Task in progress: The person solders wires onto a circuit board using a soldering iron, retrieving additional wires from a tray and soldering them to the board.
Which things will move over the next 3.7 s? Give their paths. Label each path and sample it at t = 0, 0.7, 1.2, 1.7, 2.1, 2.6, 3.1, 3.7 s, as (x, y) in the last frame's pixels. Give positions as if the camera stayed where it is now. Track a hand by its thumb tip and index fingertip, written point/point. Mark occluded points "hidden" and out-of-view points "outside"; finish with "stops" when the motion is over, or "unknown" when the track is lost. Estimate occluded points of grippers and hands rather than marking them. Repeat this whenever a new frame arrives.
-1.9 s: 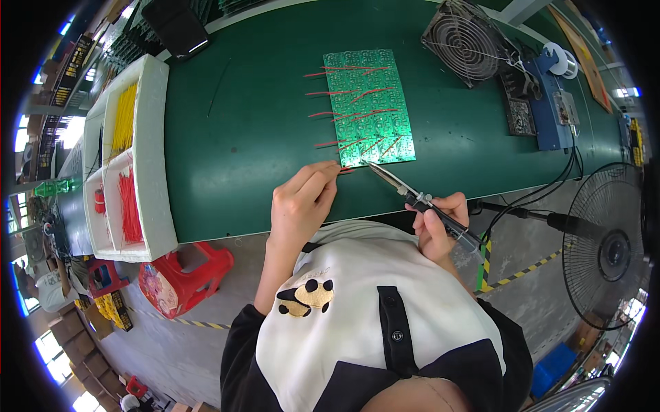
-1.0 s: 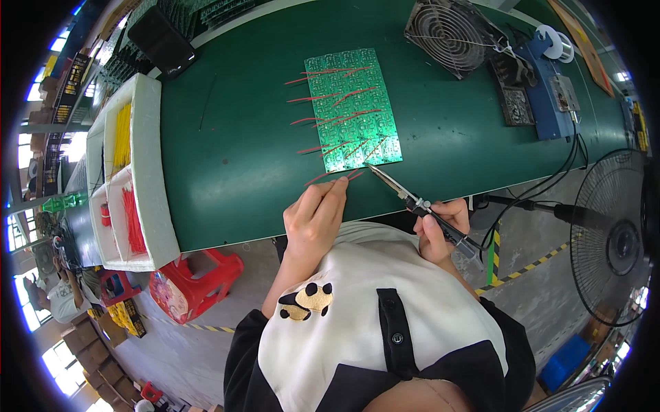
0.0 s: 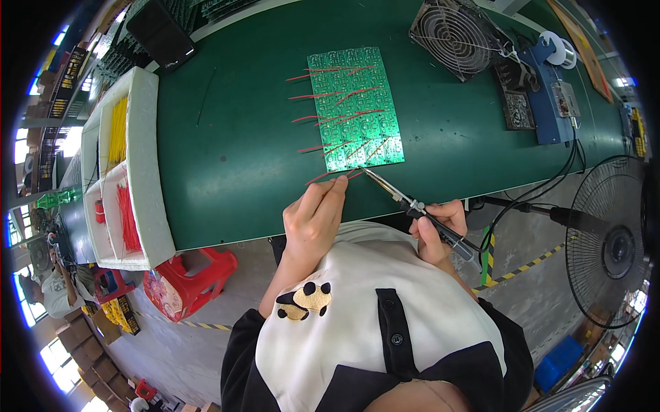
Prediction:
soldering iron: (420, 210) (418, 213) (423, 212) (446, 208) (440, 209) (433, 210) stops
red wire: hidden hidden hidden (357, 187) (369, 168) stops
left hand: (338, 185)/(341, 182) (339, 186)/(342, 180) (338, 185)/(341, 180) (337, 197)/(344, 182) (353, 185)/(363, 175) (352, 184)/(359, 172) stops
right hand: (420, 220)/(431, 212) (417, 220)/(427, 213) (426, 221)/(435, 212) (447, 217)/(458, 210) (440, 219)/(452, 211) (434, 219)/(446, 212) (430, 223)/(442, 215) (431, 222)/(440, 215)

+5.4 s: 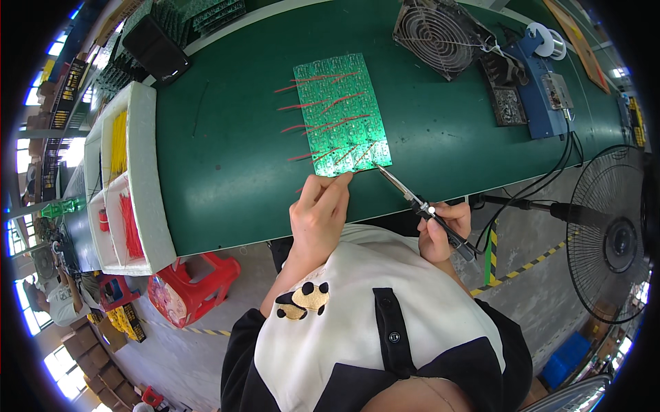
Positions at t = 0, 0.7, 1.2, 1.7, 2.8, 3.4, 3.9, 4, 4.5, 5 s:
soldering iron: (427, 210) (421, 212) (422, 212) (426, 212) (457, 171) (453, 171) (462, 184) (465, 189) (450, 198) (450, 197)
red wire: hidden hidden hidden hidden hidden hidden hidden hidden (354, 197) (386, 234)
right hand: (431, 220)/(439, 212) (425, 220)/(435, 213) (425, 219)/(434, 214) (429, 221)/(438, 215) (463, 177)/(469, 174) (460, 176)/(464, 175) (468, 191)/(474, 190) (468, 197)/(474, 195) (454, 207)/(463, 203) (455, 207)/(463, 202)

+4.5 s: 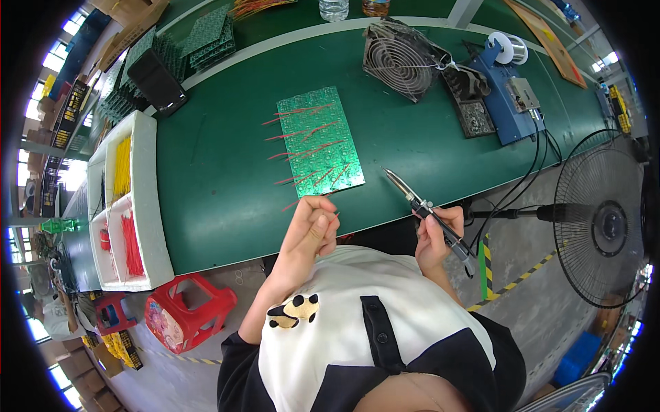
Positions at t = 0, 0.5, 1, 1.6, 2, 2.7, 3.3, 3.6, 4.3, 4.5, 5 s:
soldering iron: (425, 210) (425, 209) (410, 220) (414, 218) (413, 220) (409, 223) (408, 224) (408, 226) (405, 229) (404, 229) (412, 225)
red wire: (332, 213) (364, 246) (352, 188) (349, 192) (351, 188) stops
left hand: (329, 215)/(334, 209) (351, 241)/(353, 237) (339, 198)/(340, 197) (338, 199)/(339, 197) (340, 194)/(341, 191) stops
right hand: (429, 218)/(437, 213) (430, 218)/(437, 213) (417, 225)/(424, 220) (417, 226)/(426, 220) (415, 228)/(425, 222) (412, 234)/(420, 227) (410, 233)/(420, 227) (410, 235)/(420, 228) (406, 238)/(415, 232) (404, 238)/(413, 232) (411, 235)/(421, 229)

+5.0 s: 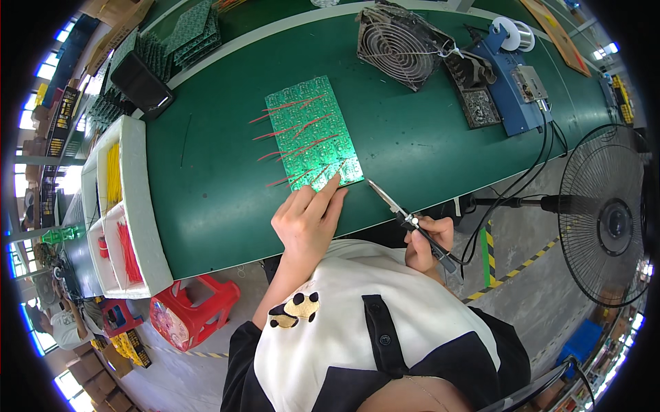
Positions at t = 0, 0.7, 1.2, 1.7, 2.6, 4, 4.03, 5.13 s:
soldering iron: (412, 224) (423, 203) (417, 202) (437, 172) (437, 153) (429, 88) (425, 87) (382, 67)
red wire: (350, 184) (337, 190) stops
bunch of black wires: hidden hidden hidden hidden (91, 177) (198, 101) (201, 103) (236, 112)
left hand: (337, 194)/(336, 182) outside unknown
right hand: (412, 234)/(422, 227) (429, 214)/(437, 206) (424, 213)/(434, 206) (445, 182)/(449, 179) (443, 156)/(443, 159) (427, 101)/(437, 91) (425, 101)/(435, 93) (386, 77)/(387, 68)

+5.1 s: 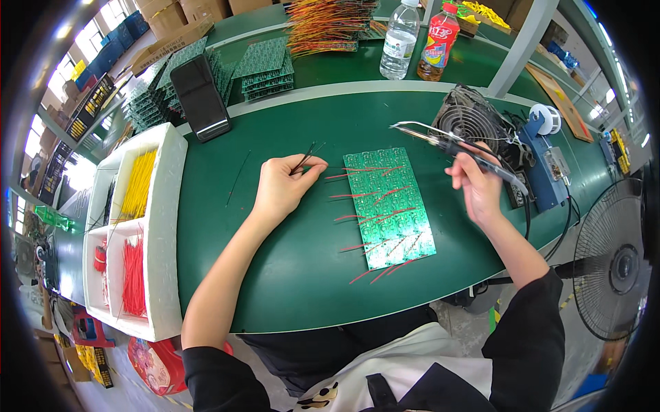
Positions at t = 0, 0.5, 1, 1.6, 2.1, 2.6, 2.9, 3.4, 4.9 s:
soldering iron: (456, 147) (426, 162) (428, 169) (536, 225) (536, 225) (535, 224) (534, 224) (535, 223) (422, 182)
bunch of black wires: (302, 163) (304, 174) (307, 179) (291, 171) (291, 169) (291, 170) (292, 170) (292, 169) (301, 174)
right hand: (459, 156)/(459, 149) (434, 159)/(437, 161) (438, 167)/(443, 168) (541, 231)/(543, 234) (536, 228)/(537, 233) (536, 227)/(536, 234) (535, 227)/(536, 234) (537, 227)/(537, 233) (422, 189)/(430, 184)

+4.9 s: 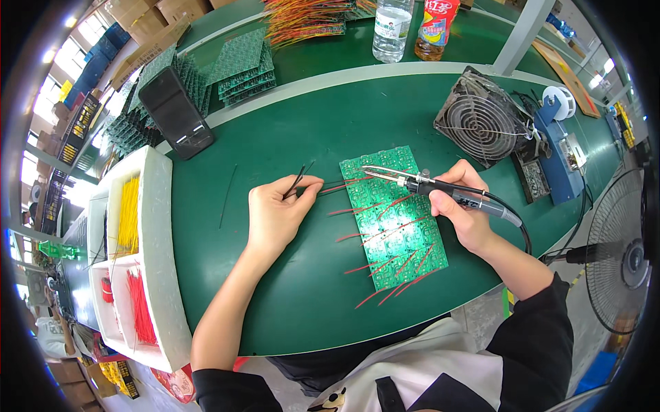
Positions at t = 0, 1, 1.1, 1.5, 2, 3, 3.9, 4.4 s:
soldering iron: (431, 187) (428, 195) (428, 195) (433, 190) (486, 187) (478, 202) (429, 231) (437, 229)
bunch of black wires: (295, 184) (298, 188) (298, 188) (298, 189) (246, 162) (309, 205) stops
black wire: (328, 183) (329, 186) (329, 186) (330, 185) (312, 186) stops
left hand: (312, 188)/(314, 183) (313, 190)/(315, 186) (312, 190)/(314, 186) (314, 190)/(314, 186) (250, 176)/(249, 180) (328, 214)/(328, 212) unknown
right hand: (431, 196)/(441, 188) (429, 203)/(437, 196) (430, 203)/(437, 197) (438, 199)/(447, 193) (488, 200)/(497, 193) (477, 214)/(485, 208) (431, 241)/(441, 235) (440, 240)/(450, 233)

